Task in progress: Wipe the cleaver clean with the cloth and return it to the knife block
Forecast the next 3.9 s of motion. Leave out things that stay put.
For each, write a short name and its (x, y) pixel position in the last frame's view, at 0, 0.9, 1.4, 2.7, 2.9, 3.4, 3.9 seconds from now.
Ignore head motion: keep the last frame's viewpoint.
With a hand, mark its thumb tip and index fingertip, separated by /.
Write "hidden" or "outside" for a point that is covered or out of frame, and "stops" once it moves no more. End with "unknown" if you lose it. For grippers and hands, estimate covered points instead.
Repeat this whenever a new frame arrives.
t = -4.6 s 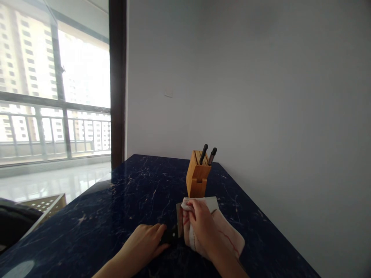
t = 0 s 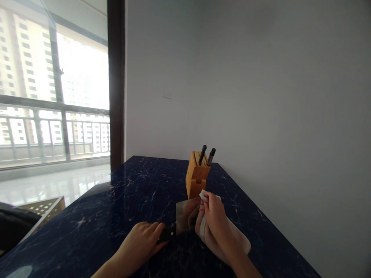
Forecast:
steel cleaver with black handle: (184, 217) (182, 219) (180, 221) (176, 220) (174, 218) (178, 217) (179, 220)
left hand: (166, 239)/(164, 231) (164, 240)/(161, 233) (163, 241)/(156, 239) (156, 245)/(155, 234) (154, 242)/(154, 230) (162, 241)/(156, 231) (165, 241)/(158, 234)

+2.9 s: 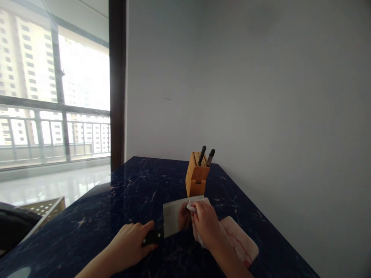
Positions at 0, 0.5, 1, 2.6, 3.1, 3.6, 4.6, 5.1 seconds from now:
white cloth with red pattern: (232, 236) (229, 235) (227, 234) (230, 232) (225, 231) (226, 232) (223, 232) (224, 229)
left hand: (154, 242)/(154, 230) (162, 241)/(156, 231) (165, 241)/(158, 234) (165, 237)/(157, 234) (165, 235)/(157, 233) (164, 236)/(156, 233) stops
right hand: (197, 212)/(190, 208) (196, 214)/(190, 208) (194, 212)/(189, 202) (201, 213)/(196, 201) (198, 216)/(189, 204) (193, 218)/(184, 210) (190, 209)/(185, 201) (196, 209)/(190, 199)

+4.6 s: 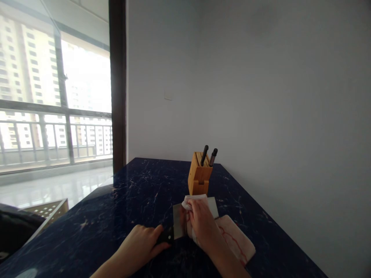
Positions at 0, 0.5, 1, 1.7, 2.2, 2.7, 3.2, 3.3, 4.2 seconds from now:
white cloth with red pattern: (228, 235) (229, 232) (229, 235) (229, 238) (237, 237) (236, 236) (230, 236) (229, 235) (244, 239)
right hand: (193, 211)/(187, 202) (199, 211)/(193, 201) (197, 224)/(188, 218) (189, 233)/(181, 225) (202, 226)/(191, 224) (200, 226)/(191, 223) (199, 210)/(194, 203) (195, 214)/(189, 206) (212, 221)/(205, 211)

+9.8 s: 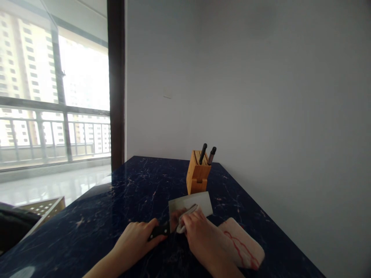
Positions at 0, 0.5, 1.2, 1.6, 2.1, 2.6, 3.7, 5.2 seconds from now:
white cloth with red pattern: (235, 241) (235, 239) (234, 239) (229, 239) (227, 242) (227, 242) (225, 238) (222, 244)
left hand: (164, 234)/(157, 232) (164, 234)/(157, 231) (163, 233)/(156, 231) (164, 233)/(157, 231) (164, 234)/(157, 232) (165, 235)/(157, 233) (163, 240)/(157, 235) (167, 241)/(161, 236)
right hand: (191, 226)/(183, 227) (192, 227)/(183, 227) (185, 227)/(180, 225) (178, 226)/(175, 229) (182, 227)/(177, 222) (178, 226)/(175, 222) (179, 227)/(176, 223) (178, 222)/(176, 220)

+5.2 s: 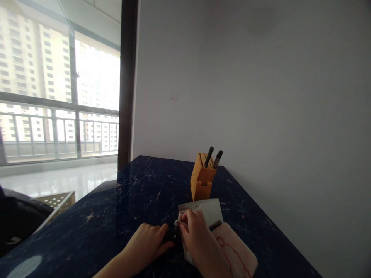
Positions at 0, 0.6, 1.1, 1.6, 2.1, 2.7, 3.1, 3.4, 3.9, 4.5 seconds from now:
steel cleaver with black handle: (185, 209) (186, 213) (186, 214) (186, 213) (185, 214) (169, 209) (169, 178) (155, 187) (150, 196) (149, 204)
white cloth with red pattern: (227, 249) (227, 250) (229, 250) (230, 251) (234, 252) (234, 253) (233, 251) (228, 247) stops
left hand: (172, 242)/(166, 236) (171, 241)/(164, 236) (171, 240)/(164, 236) (171, 240)/(164, 236) (170, 238)/(165, 235) (149, 233)/(142, 233) (155, 212)/(155, 220) (161, 212)/(166, 220) (168, 226)/(177, 217) (151, 202)/(146, 225)
right hand: (183, 223)/(182, 221) (185, 233)/(183, 230) (186, 234)/(183, 230) (185, 233)/(183, 229) (194, 233)/(186, 230) (199, 218)/(195, 217) (196, 218)/(195, 205) (180, 223)/(176, 229) (160, 245)/(164, 231) (175, 242)/(177, 242)

